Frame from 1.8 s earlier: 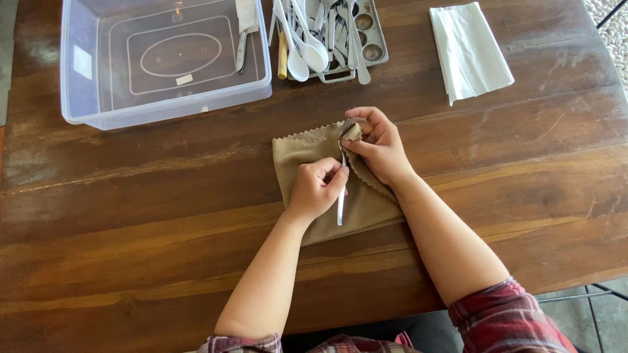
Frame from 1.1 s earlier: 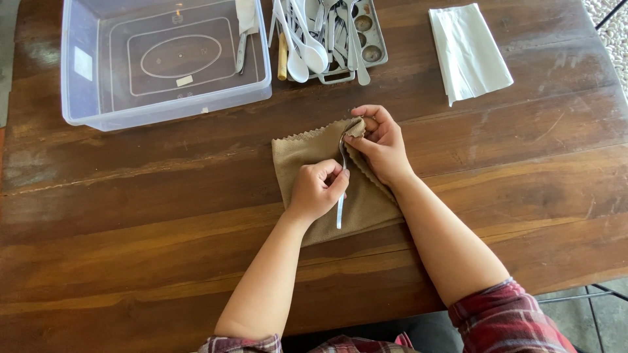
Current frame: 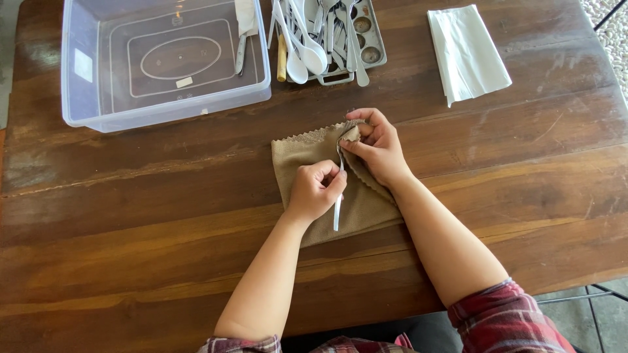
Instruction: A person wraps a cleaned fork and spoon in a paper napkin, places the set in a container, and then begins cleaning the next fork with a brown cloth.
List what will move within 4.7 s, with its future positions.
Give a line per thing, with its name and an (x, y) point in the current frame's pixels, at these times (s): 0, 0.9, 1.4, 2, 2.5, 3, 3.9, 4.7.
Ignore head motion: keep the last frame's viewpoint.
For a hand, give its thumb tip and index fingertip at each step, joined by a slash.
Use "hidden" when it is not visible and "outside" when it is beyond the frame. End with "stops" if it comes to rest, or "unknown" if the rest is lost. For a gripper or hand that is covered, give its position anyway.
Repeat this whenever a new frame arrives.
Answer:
left hand: (345, 173)/(341, 188) (341, 174)/(337, 189) (336, 166)/(337, 181) (345, 172)/(342, 187) (348, 167)/(347, 181) (346, 168)/(346, 182) (338, 163)/(343, 179) (334, 162)/(340, 178)
right hand: (343, 144)/(351, 118) (355, 128)/(359, 110) (360, 128)/(358, 113) (345, 135)/(357, 113) (342, 147)/(347, 116) stops

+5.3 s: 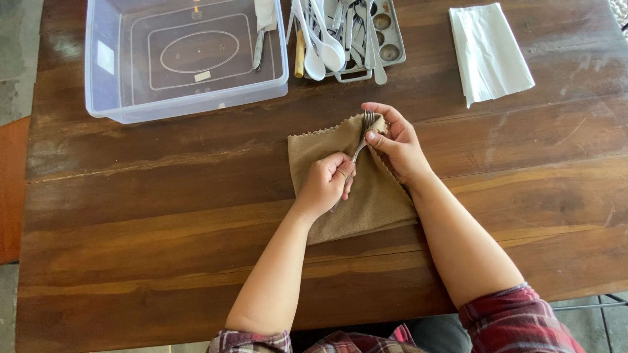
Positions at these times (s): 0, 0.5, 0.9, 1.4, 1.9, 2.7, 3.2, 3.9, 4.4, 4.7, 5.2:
left hand: (351, 162)/(355, 178) (350, 160)/(354, 179) (350, 163)/(355, 179) (351, 160)/(354, 179) (352, 166)/(355, 184) (354, 173)/(354, 188) (350, 169)/(350, 187) (348, 170)/(349, 188) (349, 168)/(350, 184) (352, 175)/(352, 185) (353, 175)/(354, 188)
right hand: (363, 132)/(365, 105) (362, 139)/(365, 109) (365, 125)/(363, 102) (356, 145)/(357, 116) (365, 129)/(364, 106) (361, 139)/(365, 111) (365, 127)/(367, 100) (371, 125)/(364, 107) (356, 131)/(352, 111) (351, 138)/(361, 112) (354, 138)/(361, 115)

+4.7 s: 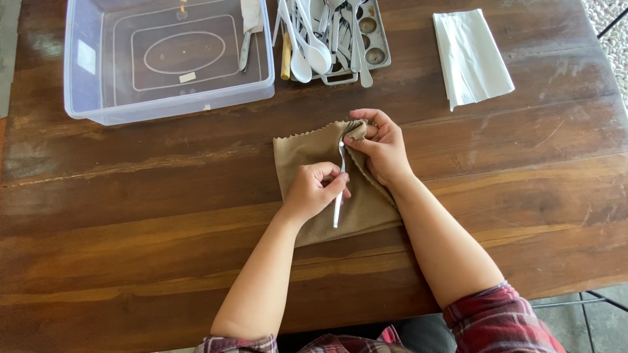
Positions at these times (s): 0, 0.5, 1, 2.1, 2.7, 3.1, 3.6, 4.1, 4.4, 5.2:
left hand: (345, 177)/(345, 187) (346, 177)/(347, 190) (344, 174)/(345, 185) (347, 176)/(346, 189) (346, 174)/(345, 189) (346, 174)/(345, 189) (343, 174)/(343, 189) (335, 169)/(337, 183) (346, 161)/(348, 177) (349, 162)/(351, 173)
right hand: (344, 140)/(353, 115) (347, 140)/(354, 117) (355, 136)/(360, 112) (361, 129)/(359, 121) (356, 126)/(355, 125) (353, 128)/(353, 125) (354, 126)/(356, 118) (369, 115)/(367, 119) (353, 130)/(351, 128) (348, 130)/(352, 139)

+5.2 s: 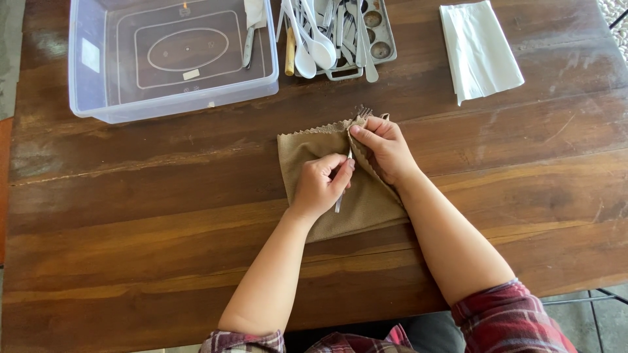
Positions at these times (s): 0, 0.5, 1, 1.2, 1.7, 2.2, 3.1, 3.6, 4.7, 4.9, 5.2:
left hand: (352, 160)/(353, 172) (352, 161)/(353, 173) (350, 159)/(352, 174) (350, 161)/(352, 175) (350, 162)/(352, 179) stops
right hand: (351, 128)/(354, 137) (352, 130)/(356, 139) (351, 132)/(356, 136) (352, 128)/(356, 132) (351, 130)/(357, 133) (349, 132)/(355, 135) (349, 132)/(353, 134) (346, 133)/(352, 135) (344, 139)/(350, 143) (351, 132)/(355, 137) (349, 135)/(353, 140)

